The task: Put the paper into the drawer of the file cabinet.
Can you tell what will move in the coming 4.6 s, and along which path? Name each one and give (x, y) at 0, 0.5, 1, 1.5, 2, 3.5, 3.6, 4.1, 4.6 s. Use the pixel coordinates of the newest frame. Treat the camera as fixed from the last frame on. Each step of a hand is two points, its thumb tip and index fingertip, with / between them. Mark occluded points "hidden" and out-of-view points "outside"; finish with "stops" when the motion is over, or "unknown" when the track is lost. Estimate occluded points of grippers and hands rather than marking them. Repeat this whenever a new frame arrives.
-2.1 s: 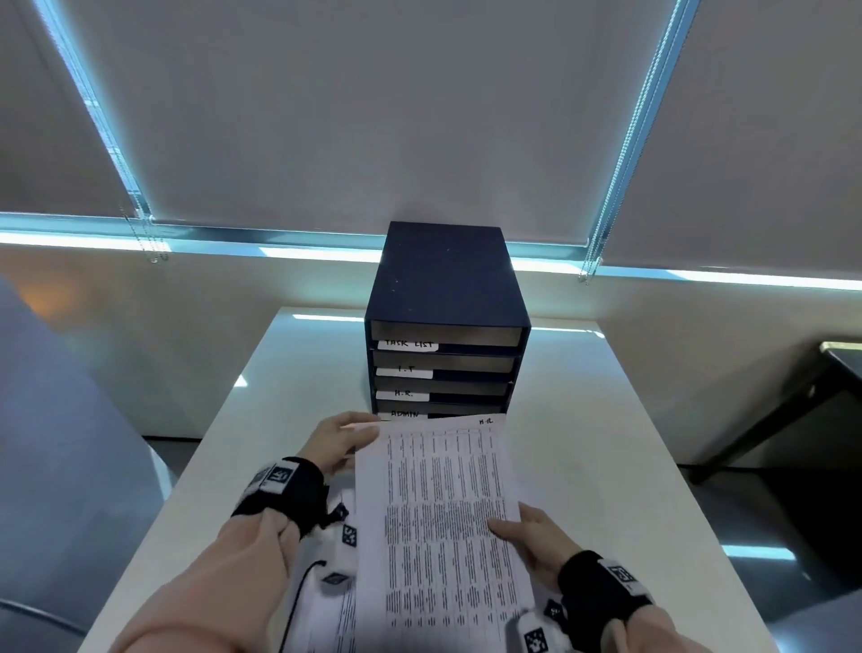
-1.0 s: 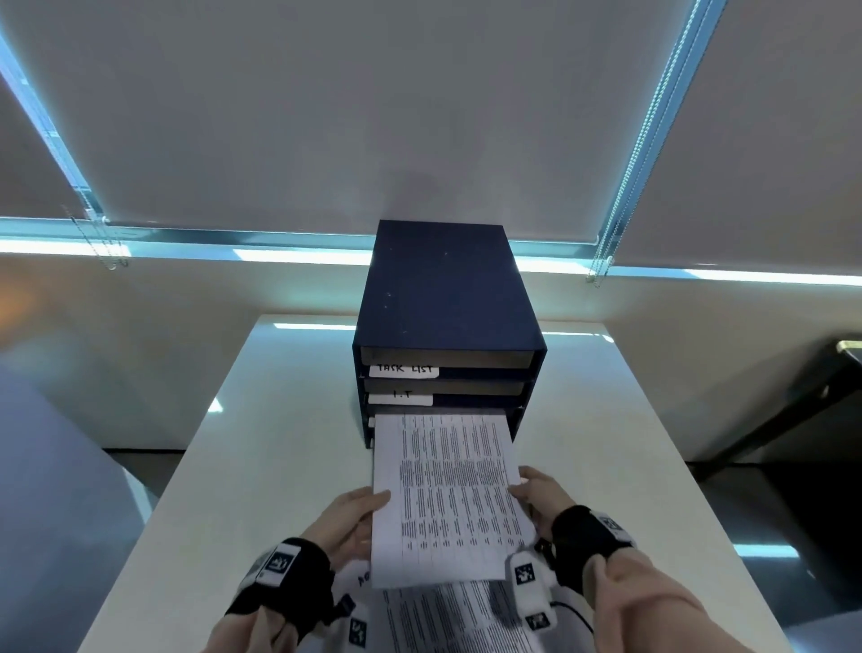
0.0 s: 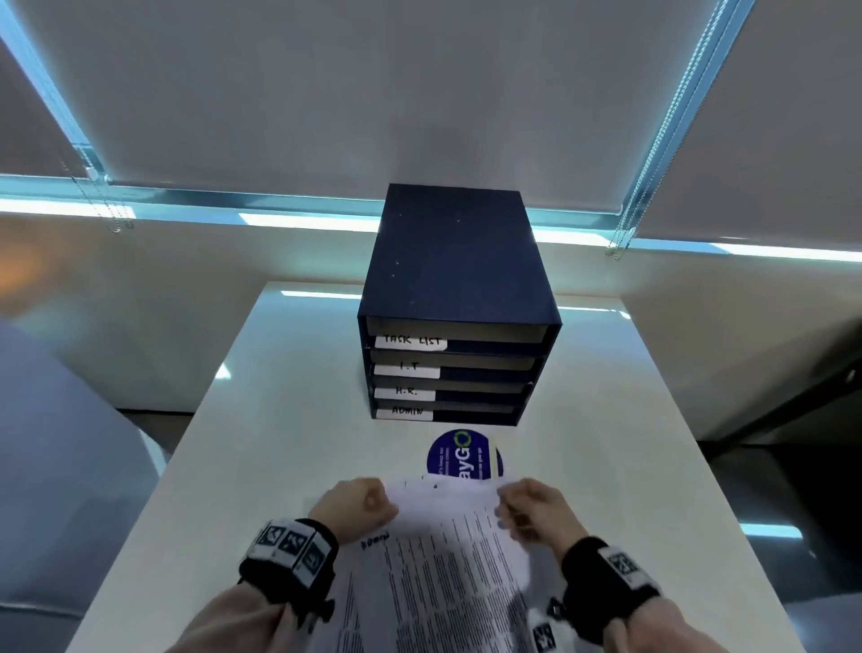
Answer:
printed sheet marked Admin: (447, 592) (443, 537) (447, 520) (455, 517) (449, 455) hidden hidden hidden hidden
printed sheet marked Task List: hidden outside outside outside outside outside outside outside (436, 532)
left hand: (398, 509)/(383, 513) (394, 466)/(384, 453) (367, 442)/(386, 446) (384, 486)/(383, 477) (391, 462)/(396, 442) (360, 563)/(360, 546) (377, 552)/(376, 548) (359, 447)/(380, 444) (364, 376)/(382, 381)
right hand: (508, 501)/(501, 501) (513, 552)/(527, 557) (517, 560)/(501, 535) (534, 549)/(528, 533) (509, 453)/(505, 440) (506, 583)/(501, 561) (504, 592)/(514, 550) (524, 578)/(505, 558) (521, 523)/(516, 518)

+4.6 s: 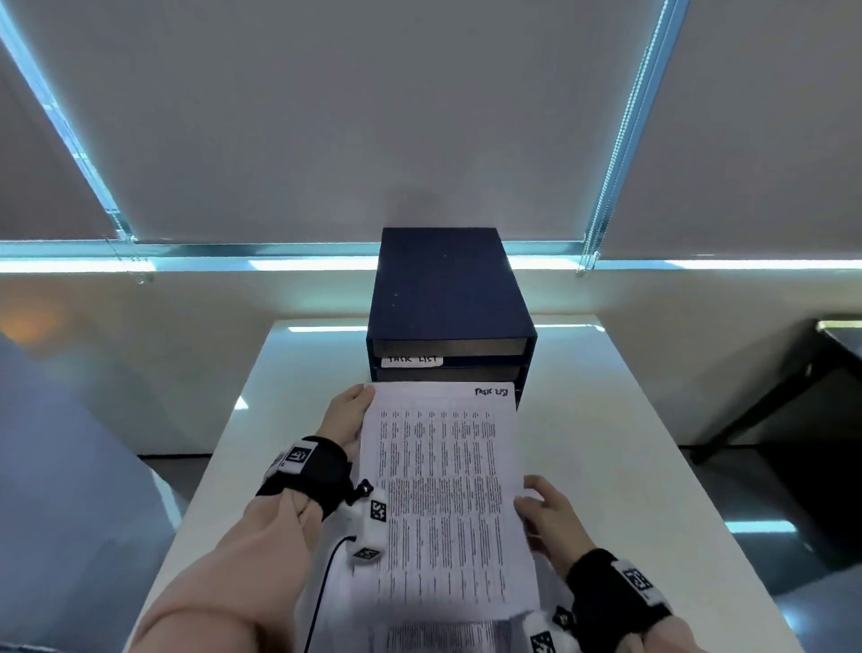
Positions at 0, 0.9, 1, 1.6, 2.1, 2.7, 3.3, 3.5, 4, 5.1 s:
printed sheet marked Task List: (442, 495) (453, 399) (454, 401) hidden hidden hidden hidden hidden hidden hidden
printed sheet marked H.R.: (438, 638) (438, 638) (438, 638) (438, 638) (438, 638) (450, 624) (449, 562) (449, 543) (449, 526) hidden
left hand: (375, 388)/(389, 391) (403, 420)/(407, 405) (403, 415)/(407, 405) (413, 402)/(420, 408) (410, 532)/(406, 496) (377, 549)/(382, 526) (393, 441)/(402, 446) (377, 429)/(398, 429) (387, 432)/(378, 447) (406, 418)/(411, 419)
right hand: (514, 504)/(509, 500) (506, 392)/(507, 396) (511, 421)/(514, 419) (500, 394)/(487, 390) (534, 551)/(519, 541) (527, 553)/(517, 545) (506, 532)/(505, 512) (514, 533)/(500, 518) (511, 542)/(513, 516) (476, 407)/(467, 402)

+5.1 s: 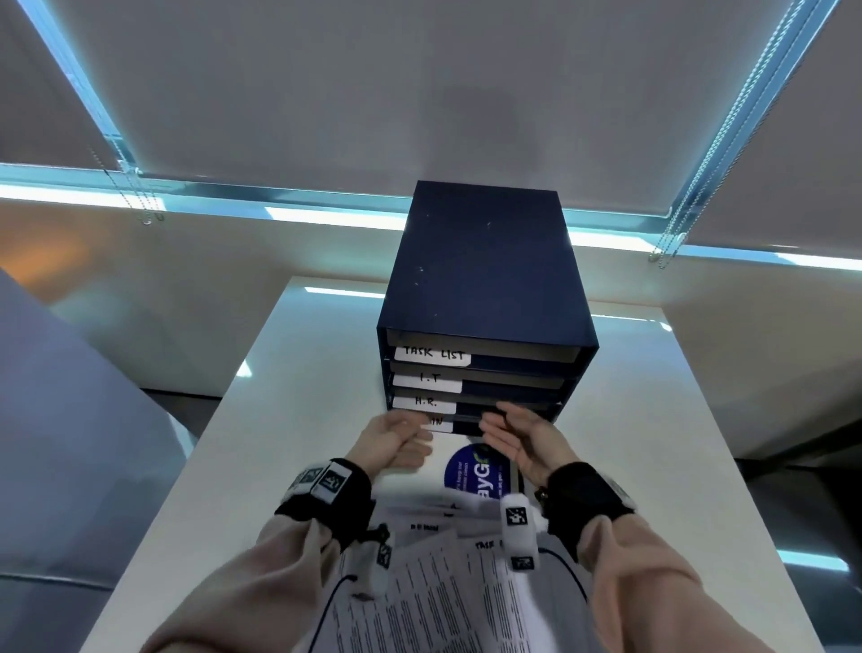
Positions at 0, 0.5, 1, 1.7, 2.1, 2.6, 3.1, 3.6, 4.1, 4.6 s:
printed sheet marked I.T.: (407, 606) (407, 606) (459, 533) (466, 507) (478, 423) hidden hidden hidden hidden hidden
printed sheet marked Task List: (496, 592) (496, 592) (496, 592) (496, 592) (496, 592) (496, 592) outside (468, 624) (458, 622) (493, 484)
left hand: (420, 424)/(426, 424) (363, 602)/(360, 588) (373, 465)/(392, 465) (377, 430)/(393, 434) (418, 453)/(431, 451) (424, 386)/(423, 375) (400, 585)/(389, 554) (393, 451)/(392, 439) (373, 437)/(390, 433) (404, 429)/(417, 432)
right hand: (506, 418)/(496, 411) (503, 617)/(505, 586) (521, 601)/(511, 571) (532, 578)/(523, 545) (540, 428)/(533, 411) (527, 395)/(531, 384) (524, 588)/(520, 584) (520, 598)/(517, 580) (525, 597)/(510, 562) (562, 471)/(547, 449)

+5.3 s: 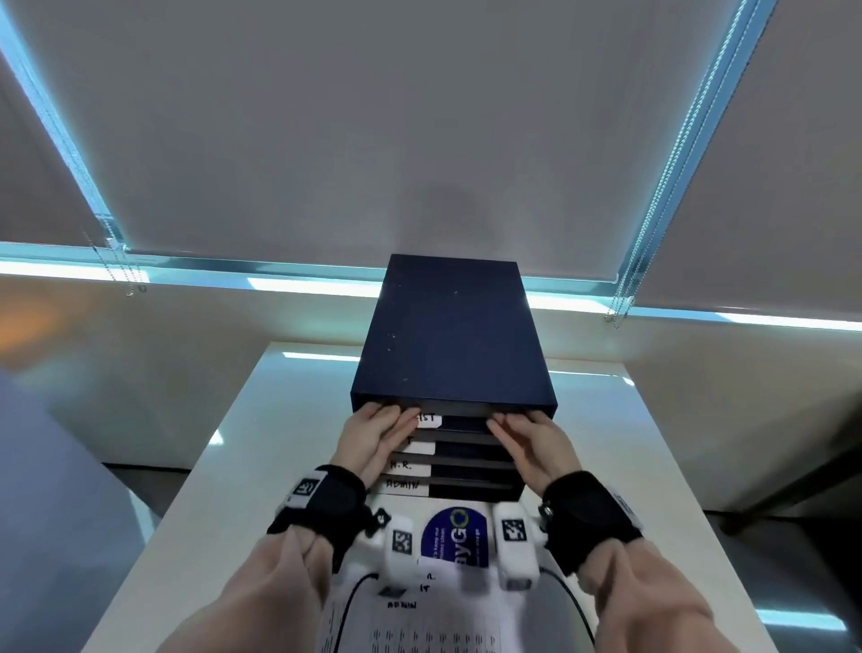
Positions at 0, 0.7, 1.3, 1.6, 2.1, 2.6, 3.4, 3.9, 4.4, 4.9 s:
printed sheet marked Admin: (438, 630) outside (439, 615) (437, 616) (441, 600) (444, 532) hidden hidden hidden hidden
printed sheet marked H.R.: hidden hidden hidden hidden outside outside outside outside (436, 611) (433, 591)
left hand: (399, 411)/(401, 410) (366, 642)/(364, 607) (349, 524)/(372, 527) (345, 525)/(368, 527) (363, 553)/(366, 551) (380, 549)/(389, 531) (389, 563)/(385, 564) (391, 647)/(382, 639) (347, 508)/(363, 511) (341, 497)/(360, 500)
right hand: (505, 423)/(504, 411) outside outside/(490, 642) outside/(484, 639) (494, 648)/(502, 617) (489, 515)/(491, 506) (527, 548)/(513, 548) outside/(530, 640) outside/(486, 625) outside/(511, 604)

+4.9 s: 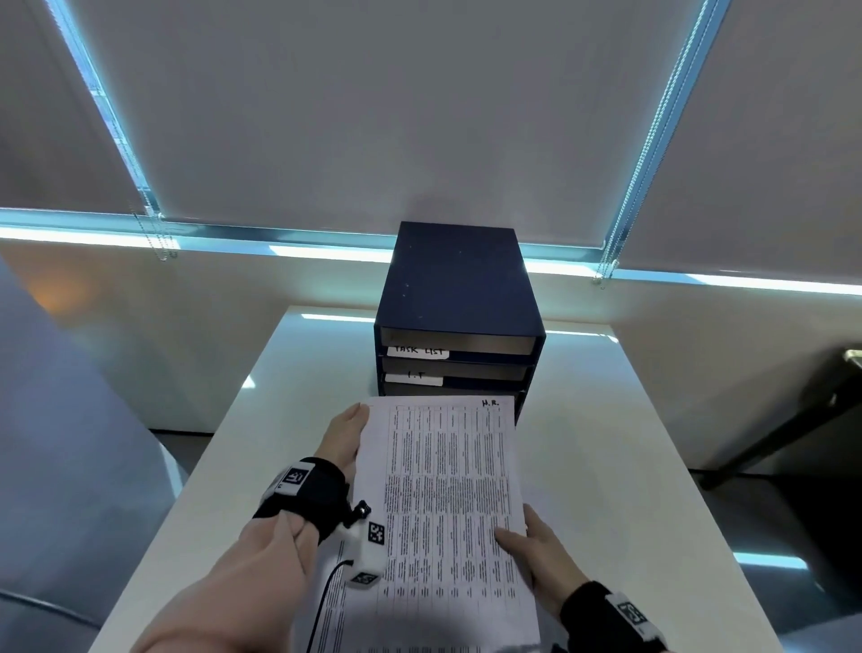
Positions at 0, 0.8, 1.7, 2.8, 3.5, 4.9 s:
printed sheet marked H.R.: (442, 501) (456, 442) hidden hidden hidden hidden
printed sheet marked I.T.: (436, 481) (436, 481) (436, 481) (430, 526) (463, 442) hidden
left hand: (369, 409)/(383, 414) (402, 430)/(410, 423) (397, 503)/(394, 482) (369, 412)/(383, 421) (397, 414)/(404, 417) (359, 508)/(356, 488)
right hand: (496, 525)/(507, 495) (495, 429)/(503, 416) (510, 531)/(501, 527) (501, 537)/(486, 510) (526, 455)/(519, 434) (497, 553)/(496, 548)

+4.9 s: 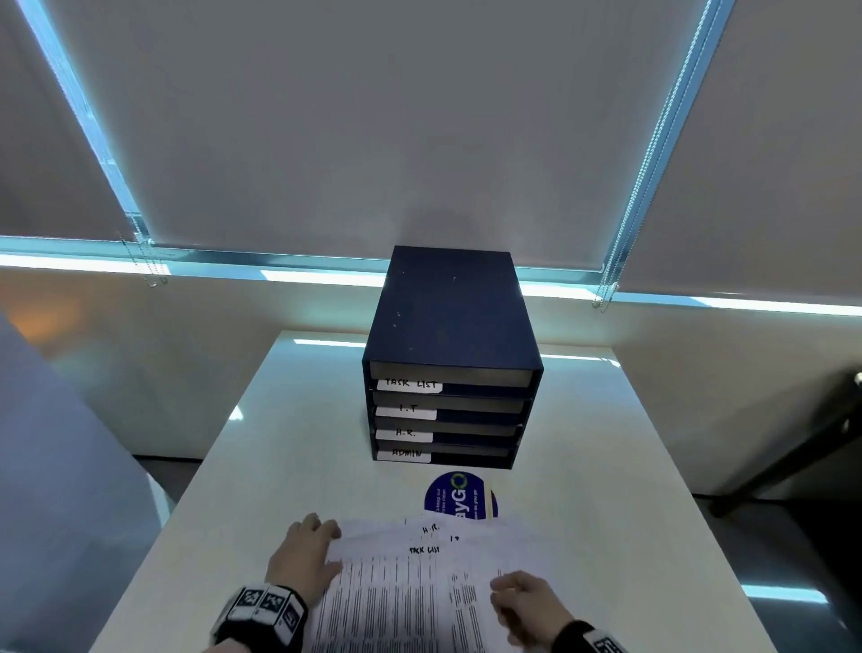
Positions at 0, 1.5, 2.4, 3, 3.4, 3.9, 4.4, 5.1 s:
printed sheet marked Task List: (393, 606) (430, 577) (451, 397) hidden hidden hidden hidden hidden
printed sheet marked Admin: hidden hidden (424, 611) (424, 611) outside (418, 621) (422, 607) (444, 477)
left hand: (346, 556)/(343, 532) (361, 441)/(368, 427) (397, 408)/(400, 404) (385, 563)/(379, 547) (366, 594)/(369, 569) (355, 477)/(374, 479) (350, 479)/(351, 476) (384, 493)/(392, 487)
right hand: (496, 606)/(494, 600) (498, 581)/(489, 552) (508, 427)/(504, 417) (484, 566)/(485, 568) (485, 625)/(484, 603) (488, 595)/(477, 571) (482, 615)/(482, 579) (486, 484)/(489, 473)

